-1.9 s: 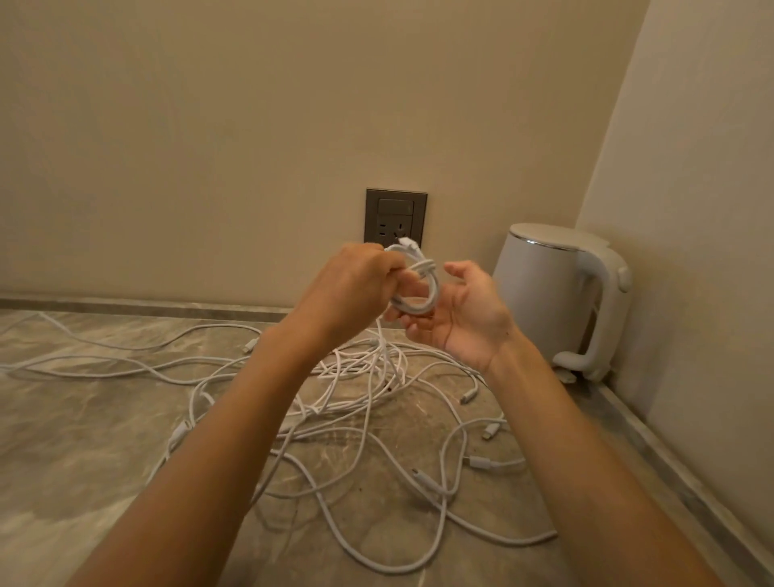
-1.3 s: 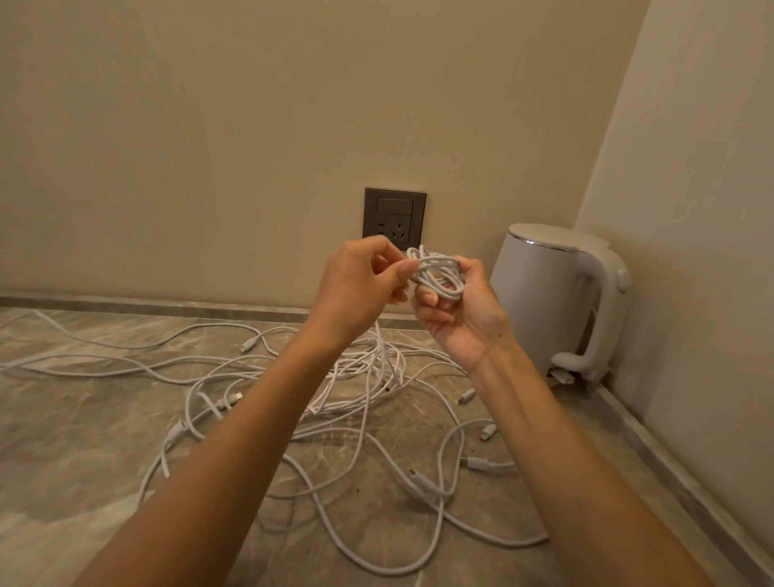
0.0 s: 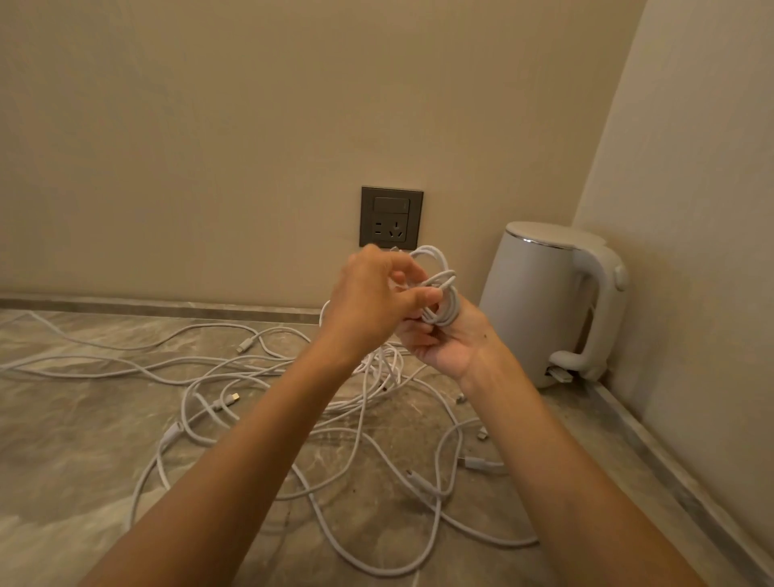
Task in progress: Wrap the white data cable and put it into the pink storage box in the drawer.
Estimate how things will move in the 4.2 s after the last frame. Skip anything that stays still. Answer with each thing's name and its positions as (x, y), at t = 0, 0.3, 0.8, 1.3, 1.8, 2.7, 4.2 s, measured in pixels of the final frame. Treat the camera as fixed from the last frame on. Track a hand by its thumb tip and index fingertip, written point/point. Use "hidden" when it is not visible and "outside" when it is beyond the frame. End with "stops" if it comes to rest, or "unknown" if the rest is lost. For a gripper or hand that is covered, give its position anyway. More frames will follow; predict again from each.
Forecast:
white data cable: (435, 287) (427, 285) (416, 292) (400, 288) (405, 279) (409, 294) (403, 289)
left hand: (437, 292)/(431, 284) (428, 281)/(418, 279) (416, 276)/(411, 263) (389, 268)/(396, 253) (400, 252)/(398, 242) (383, 247)/(392, 230) (381, 266)/(391, 265)
right hand: (414, 280)/(409, 281) (434, 263)/(411, 286) (413, 276)/(395, 290) (400, 279)/(376, 288) (422, 265)/(391, 278) (415, 274)/(393, 299) (394, 294)/(402, 300)

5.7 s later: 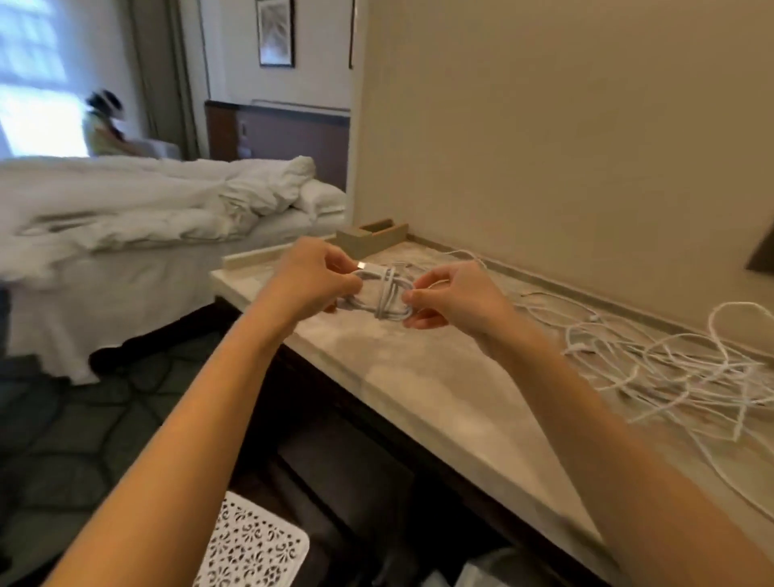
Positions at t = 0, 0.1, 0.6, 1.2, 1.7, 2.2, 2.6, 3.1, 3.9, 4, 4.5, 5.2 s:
white data cable: (382, 292) (300, 318) (57, 503) outside outside outside outside outside hidden hidden hidden hidden
left hand: (369, 283)/(376, 280) (290, 310)/(296, 307) (60, 500)/(74, 480) outside outside outside outside outside (335, 279)/(334, 291) (409, 285)/(404, 295) (695, 398)/(665, 380) outside
right hand: (409, 296)/(414, 296) (334, 319)/(339, 317) (102, 488)/(99, 485) outside outside outside outside outside (392, 291)/(373, 279) (462, 294)/(445, 282) outside outside

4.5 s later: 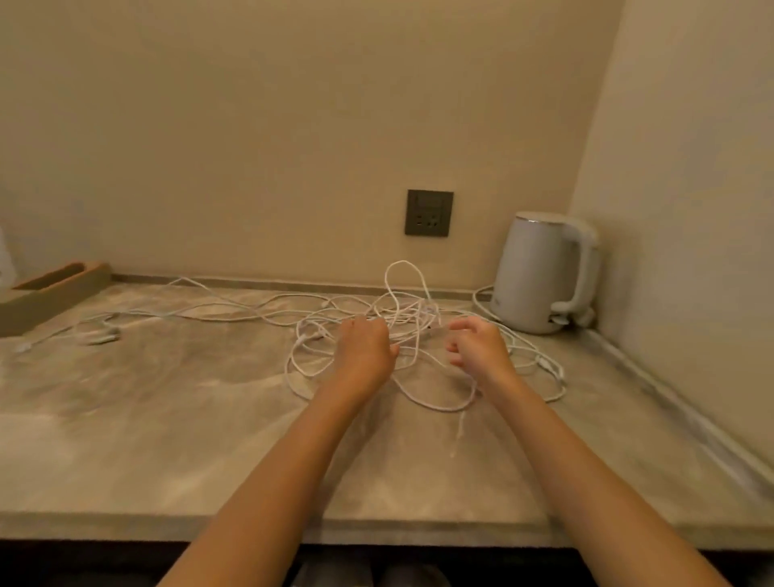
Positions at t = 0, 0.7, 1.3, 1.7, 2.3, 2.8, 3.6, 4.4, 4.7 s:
white data cable: hidden (492, 351) (467, 252) (460, 294) (476, 276) (463, 264) (484, 263) (473, 272) (473, 258)
left hand: (394, 341)/(377, 334) (481, 343)/(478, 334) (446, 240)/(445, 246) (457, 283)/(464, 292) (460, 284)/(464, 294) (461, 247)/(452, 261) (478, 295)/(473, 317) (465, 254)/(453, 261) (449, 272)/(458, 266)
right hand: (451, 339)/(439, 330) (504, 348)/(501, 343) (502, 241)/(484, 278) (488, 228)/(480, 260) (507, 228)/(471, 259) (477, 233)/(478, 281) (520, 219)/(480, 250) (480, 232)/(485, 281) (496, 221)/(485, 249)

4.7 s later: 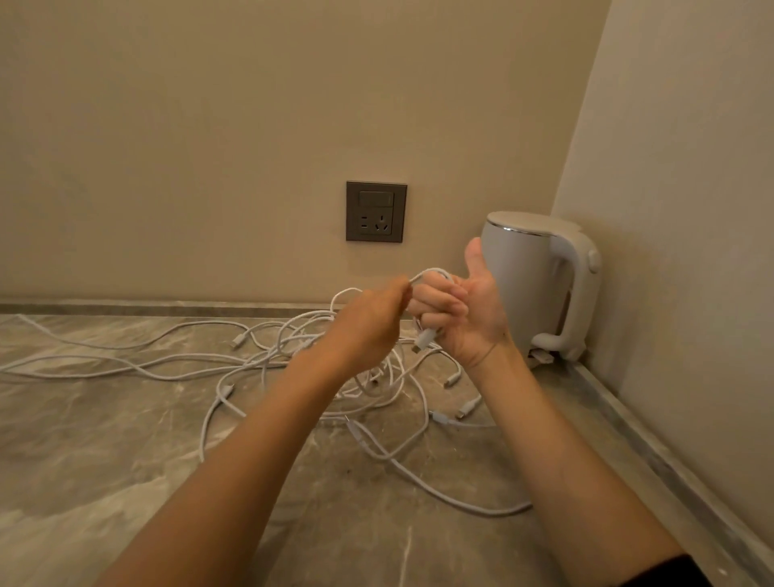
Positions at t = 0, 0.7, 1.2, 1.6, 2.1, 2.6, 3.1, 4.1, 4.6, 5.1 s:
white data cable: (427, 288) (462, 290) (428, 323) (434, 283) (450, 279) (437, 305) (443, 314) (449, 262) (428, 258) (406, 285)
left hand: (395, 305)/(408, 295) (388, 350)/(396, 351) (392, 288)/(378, 302) (395, 270)/(392, 297) (426, 344)/(421, 349) (421, 326)/(411, 347) (412, 301)/(408, 325) (424, 251)/(425, 308) (393, 246)/(409, 306) (394, 238)/(378, 290)
right hand: (458, 234)/(441, 285) (485, 240)/(441, 284) (426, 257)/(427, 345) (449, 228)/(443, 306) (501, 222)/(459, 255) (443, 240)/(426, 316) (454, 242)/(433, 319) (473, 213)/(476, 293) unknown

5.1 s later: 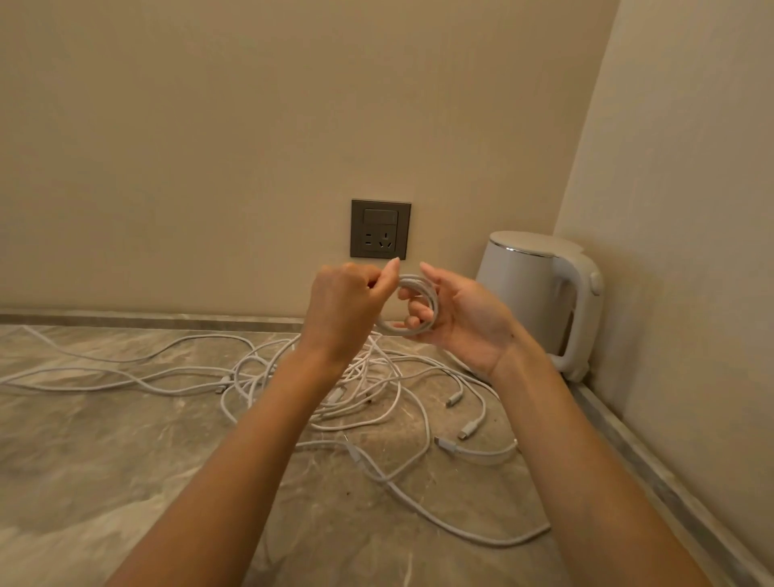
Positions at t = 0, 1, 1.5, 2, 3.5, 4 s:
white data cable: (409, 304) (425, 290) (442, 267) (442, 268) (454, 273) (440, 279)
left hand: (398, 258)/(381, 309) (400, 256)/(382, 291) (425, 286)/(436, 299) (418, 295)/(428, 313) (426, 313)/(427, 335) (418, 321)/(412, 340)
right hand: (415, 263)/(398, 295) (439, 262)/(434, 288) (474, 250)/(463, 261) (468, 255)/(470, 264) (478, 253)/(472, 258) (460, 256)/(460, 266)

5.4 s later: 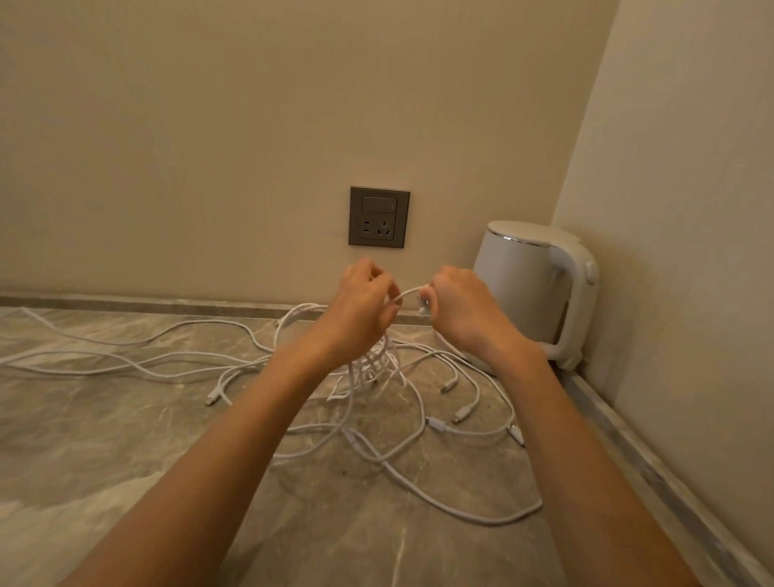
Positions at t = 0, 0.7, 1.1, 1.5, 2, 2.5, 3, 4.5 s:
white data cable: (415, 297) (417, 270) (405, 278) (403, 281) (405, 299) (400, 304) (401, 299) (403, 282)
left hand: (399, 301)/(400, 298) (418, 275)/(418, 278) (416, 288)/(404, 273) (413, 285)/(407, 282) (407, 317)/(399, 305) (397, 304)/(386, 300) (396, 284)/(395, 289) (369, 262)/(359, 241)
right hand: (429, 290)/(430, 304) (433, 250)/(419, 262) (418, 258)/(404, 267) (414, 260)/(398, 280) (408, 278)/(406, 300) (401, 288)/(398, 304) (401, 277)/(396, 297) (423, 258)/(405, 270)

